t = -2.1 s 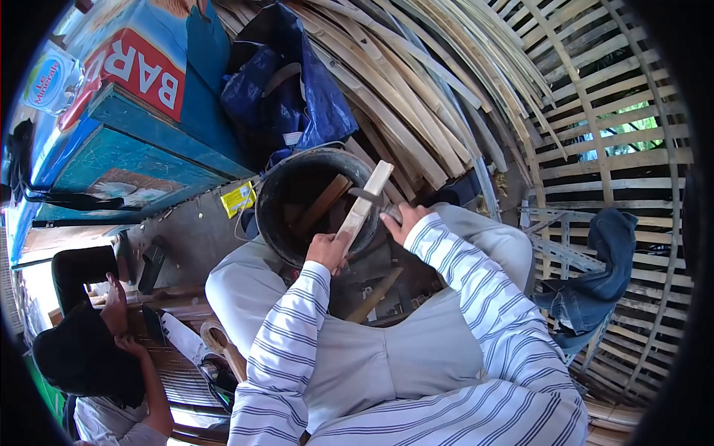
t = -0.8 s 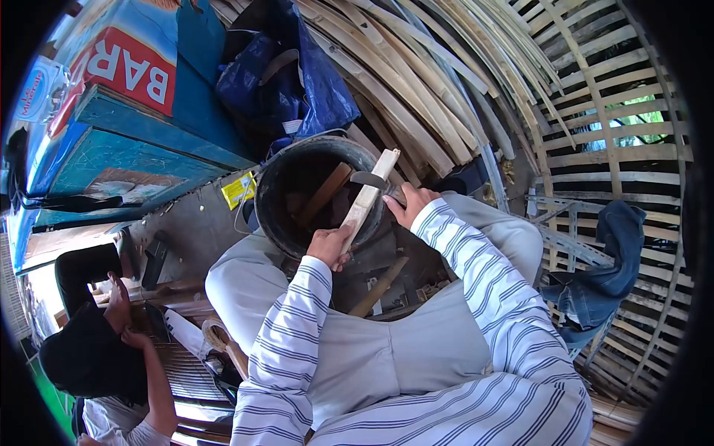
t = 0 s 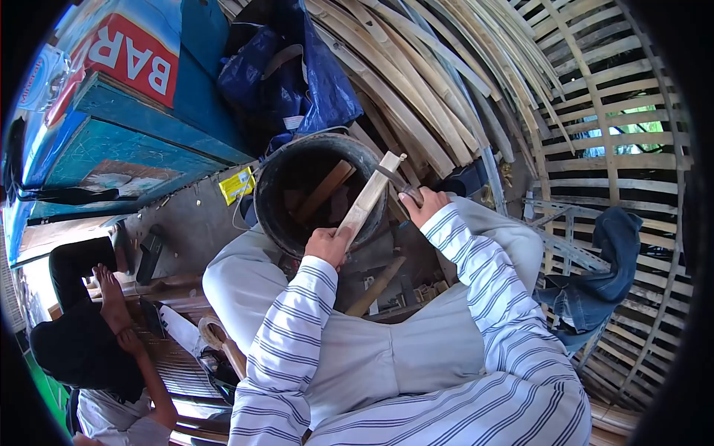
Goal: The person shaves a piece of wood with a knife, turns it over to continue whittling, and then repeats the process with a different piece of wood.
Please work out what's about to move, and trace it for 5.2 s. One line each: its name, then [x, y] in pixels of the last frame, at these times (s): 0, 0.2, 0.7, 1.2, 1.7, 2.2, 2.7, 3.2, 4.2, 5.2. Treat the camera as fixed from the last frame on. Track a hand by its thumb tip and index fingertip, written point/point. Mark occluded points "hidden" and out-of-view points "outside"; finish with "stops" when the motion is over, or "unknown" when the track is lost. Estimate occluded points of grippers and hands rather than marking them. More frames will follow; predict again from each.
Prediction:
curved knife with wooden handle: [402, 185] [419, 182] [419, 190] [383, 202] [392, 202] [389, 204] [390, 211] [400, 199] [400, 209] [405, 193]
flat narrow bamboo piece: [368, 198] [368, 197] [369, 196] [374, 194] [377, 195] [376, 195] [378, 194] stops
left hand: [350, 226]/[349, 240] [351, 224]/[350, 239] [352, 227]/[348, 242] [361, 228]/[350, 234] [368, 230]/[362, 242] [368, 228]/[363, 247] [365, 229]/[355, 236] [368, 234]/[357, 241] stops
right hand: [402, 197]/[422, 196] [415, 185]/[431, 189] [415, 201]/[425, 212] [387, 214]/[395, 202] [391, 211]/[410, 210] [390, 213]/[408, 212] [392, 220]/[413, 217] [402, 210]/[421, 210] [399, 223]/[419, 222] [405, 202]/[424, 200]

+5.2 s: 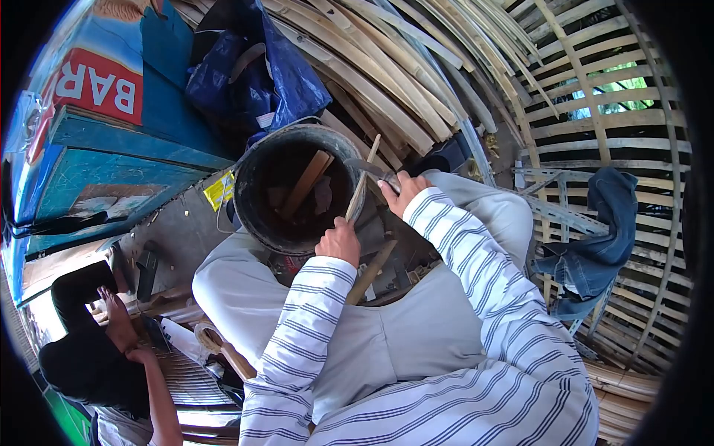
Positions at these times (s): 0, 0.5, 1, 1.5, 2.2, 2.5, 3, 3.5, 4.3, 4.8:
curved knife with wooden handle: [382, 175] [381, 182] [415, 158] [430, 133] [455, 120] [420, 151] [349, 212] [307, 245] stops
flat narrow bamboo piece: [363, 182] [362, 183] [363, 186] [301, 203] [301, 182] [301, 174] stops
left hand: [351, 221]/[342, 231] [350, 226]/[341, 233] [346, 230]/[337, 236] [303, 243]/[306, 253] [316, 158]/[310, 155] [351, 192]/[348, 205] [358, 229]/[365, 221] [306, 251]/[315, 241] stops
right hand: [382, 184]/[403, 179] [383, 193]/[404, 191] [410, 160]/[427, 164] [436, 137]/[427, 161] [455, 128]/[444, 146] [412, 186]/[427, 167] [528, 226]/[530, 207] [438, 269]/[438, 275] [436, 260]/[438, 265] [462, 280]/[466, 281]

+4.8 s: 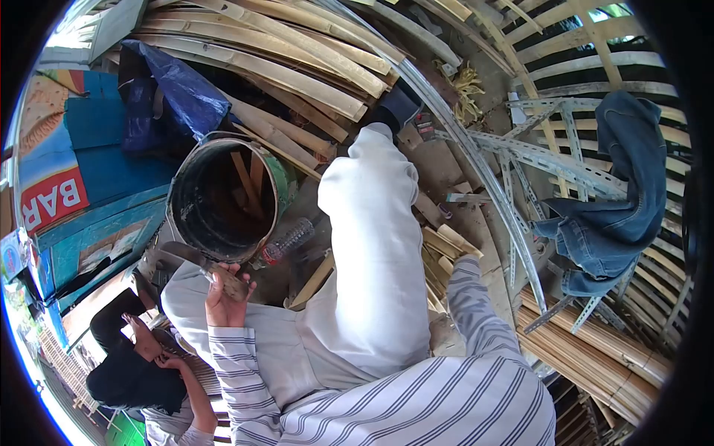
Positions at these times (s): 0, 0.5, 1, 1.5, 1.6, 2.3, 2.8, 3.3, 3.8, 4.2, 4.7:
curved knife with wooden handle: [209, 266] [184, 260] [169, 244] [197, 227] [200, 226] [214, 203] [223, 192] [210, 205] [262, 169] [265, 164] [250, 169]
wider curved bamboo piece: [459, 242] [494, 141] [178, 199] [190, 199] [186, 203] [197, 192] [195, 203] [207, 235] [253, 196] [259, 197] [247, 203]
left hand: [214, 275]/[224, 266] [193, 268]/[204, 261] [173, 249]/[188, 243] [197, 234]/[217, 220] [203, 232]/[222, 220] [233, 237]/[234, 223] [222, 250]/[215, 226] [207, 309]/[191, 279] [214, 252]/[226, 227] [191, 214]/[229, 201] [191, 227]/[237, 211]
right hand: [452, 247]/[459, 248] [530, 207]/[545, 195] [211, 223]/[196, 221] [236, 249]/[217, 232] [233, 246]/[217, 236] [210, 222]/[231, 206] [204, 196]/[209, 213] [192, 226]/[201, 232] [233, 194]/[261, 184] [239, 195]/[263, 194] [224, 195]/[251, 196]

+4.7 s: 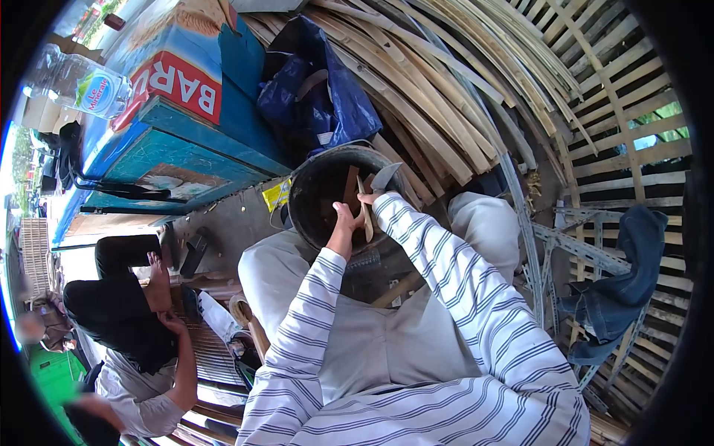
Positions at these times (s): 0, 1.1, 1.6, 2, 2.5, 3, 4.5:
curved knife with wooden handle: [380, 184] [385, 186] [385, 186] [384, 190] [391, 189] [391, 191] [398, 204]
wider curved bamboo piece: [365, 210] [365, 207] [367, 202] [365, 211] [373, 211] [373, 210] [377, 226]
left hand: [333, 201]/[364, 210] [351, 228]/[348, 221] [358, 225]/[362, 219] [341, 212]/[339, 204] [369, 219]/[369, 212] [353, 206]/[362, 197] [340, 200]/[341, 196]
right hand: [353, 194]/[366, 206] [360, 194]/[358, 204] [363, 201]/[363, 209] [362, 198]/[357, 212] [369, 200]/[374, 211] [378, 198]/[368, 208] [379, 222]/[379, 225]

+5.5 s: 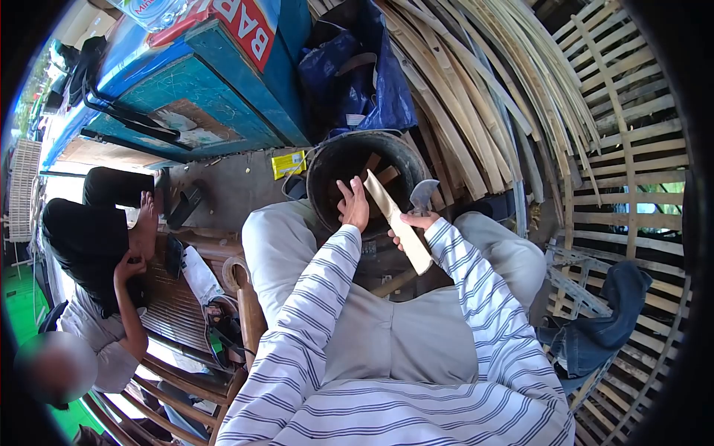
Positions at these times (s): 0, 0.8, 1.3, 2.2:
curved knife with wooden handle: [421, 203] [425, 199] [435, 193] [441, 191]
wider curved bamboo piece: [397, 221] [399, 218] [411, 195] [418, 189]
left hand: [358, 180]/[356, 178] [358, 179]/[349, 178] [394, 193]/[397, 178] [388, 188]/[385, 166]
right hand: [400, 218]/[398, 221] [404, 213]/[400, 217] [416, 197]/[407, 197] [420, 203]/[416, 193]

